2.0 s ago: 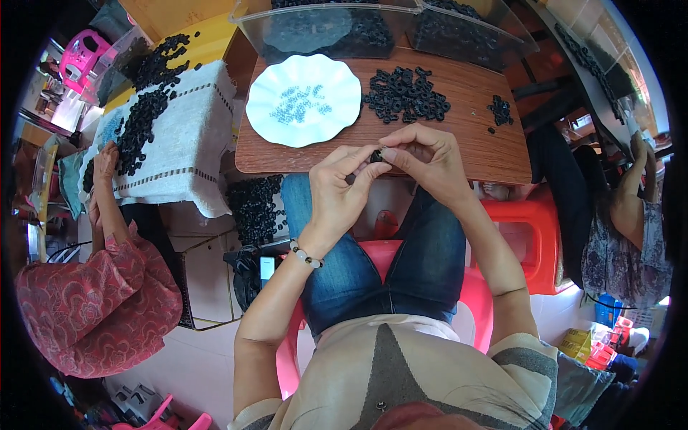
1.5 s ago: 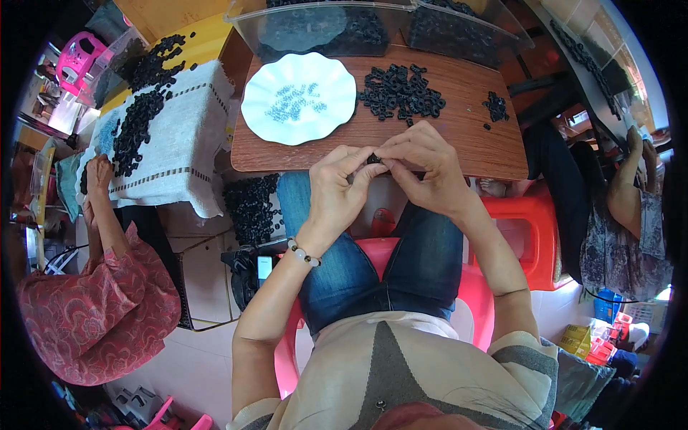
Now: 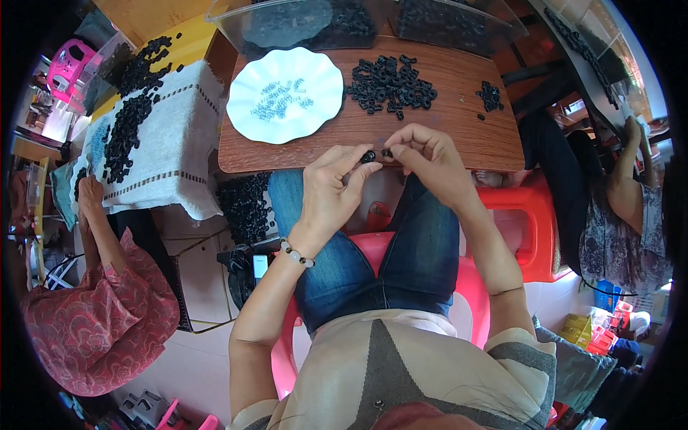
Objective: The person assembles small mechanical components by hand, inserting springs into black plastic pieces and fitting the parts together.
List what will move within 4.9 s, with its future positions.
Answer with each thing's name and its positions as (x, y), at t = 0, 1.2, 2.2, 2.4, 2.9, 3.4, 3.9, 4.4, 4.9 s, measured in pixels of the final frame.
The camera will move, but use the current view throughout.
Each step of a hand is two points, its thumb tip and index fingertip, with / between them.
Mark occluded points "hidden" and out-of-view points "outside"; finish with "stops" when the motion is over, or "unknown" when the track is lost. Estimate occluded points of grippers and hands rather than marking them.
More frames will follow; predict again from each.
right hand: (396, 147)/(388, 147) (384, 163)/(384, 154) (396, 153)/(396, 147) (396, 152)/(393, 146) (396, 153)/(392, 146) (397, 153)/(392, 143) (399, 157)/(397, 148) (397, 157)/(394, 148) (393, 157)/(389, 148)

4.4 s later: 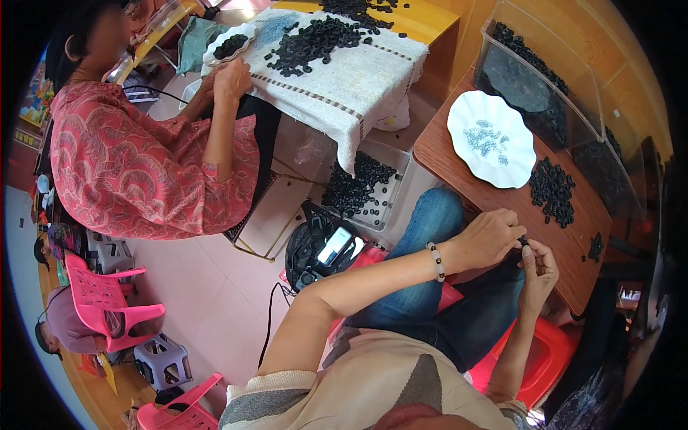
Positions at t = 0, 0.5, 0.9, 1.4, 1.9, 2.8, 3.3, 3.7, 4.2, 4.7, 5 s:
black plastic housing: (522, 239) (523, 237) (524, 238) (519, 246) (519, 257) (524, 252) (523, 251) (522, 253) stops
left hand: (517, 246)/(520, 234) (513, 239)/(527, 225) (514, 241)/(532, 230) (507, 248)/(526, 239) (504, 257)/(525, 251) (517, 257)/(534, 244) (516, 257)/(531, 243) (515, 259)/(531, 247) (511, 258)/(528, 250) stops
right hand: (527, 248)/(528, 241) (531, 248)/(531, 240) (533, 249)/(533, 241) (525, 252)/(524, 250) (527, 260)/(527, 261) (527, 260)/(528, 251) (529, 263)/(529, 254) (525, 263)/(525, 255) (524, 262)/(523, 258) stops

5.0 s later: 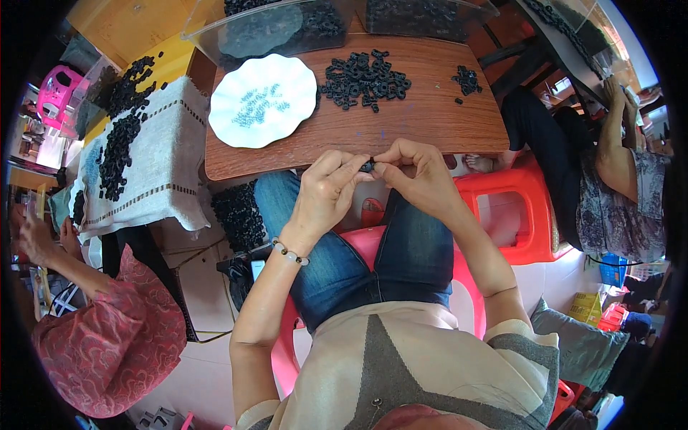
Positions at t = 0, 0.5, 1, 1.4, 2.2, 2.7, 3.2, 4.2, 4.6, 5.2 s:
black plastic housing: (367, 167) (362, 165) (362, 162) (355, 156) (351, 153) (359, 158) (358, 159) (356, 159) (338, 154) (341, 157)
small black plastic insert: hidden hidden (370, 163) (367, 161) (368, 159) (372, 159) (371, 156) (370, 155) (383, 160) (401, 196)
left hand: (360, 178)/(366, 157) (360, 176)/(364, 155) (361, 172)/(362, 152) (361, 167)/(358, 148) (360, 165)/(354, 143) (369, 172)/(361, 147) (369, 169)/(372, 155) (368, 168)/(367, 146) (346, 161)/(347, 147) (348, 164)/(346, 149)
right hand: (379, 169)/(376, 168) (375, 165)/(370, 161) (378, 165)/(371, 159) (373, 170)/(369, 161) (374, 164)/(370, 156) (377, 165)/(372, 156) (375, 166)/(372, 155) (377, 163)/(373, 151) (389, 168)/(388, 160) (409, 197)/(405, 197)

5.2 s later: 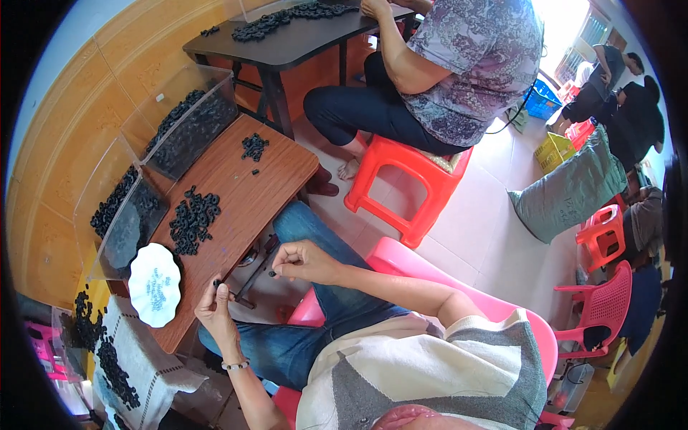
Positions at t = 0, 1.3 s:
right hand: (276, 270)/(276, 270) (219, 267)/(218, 276)

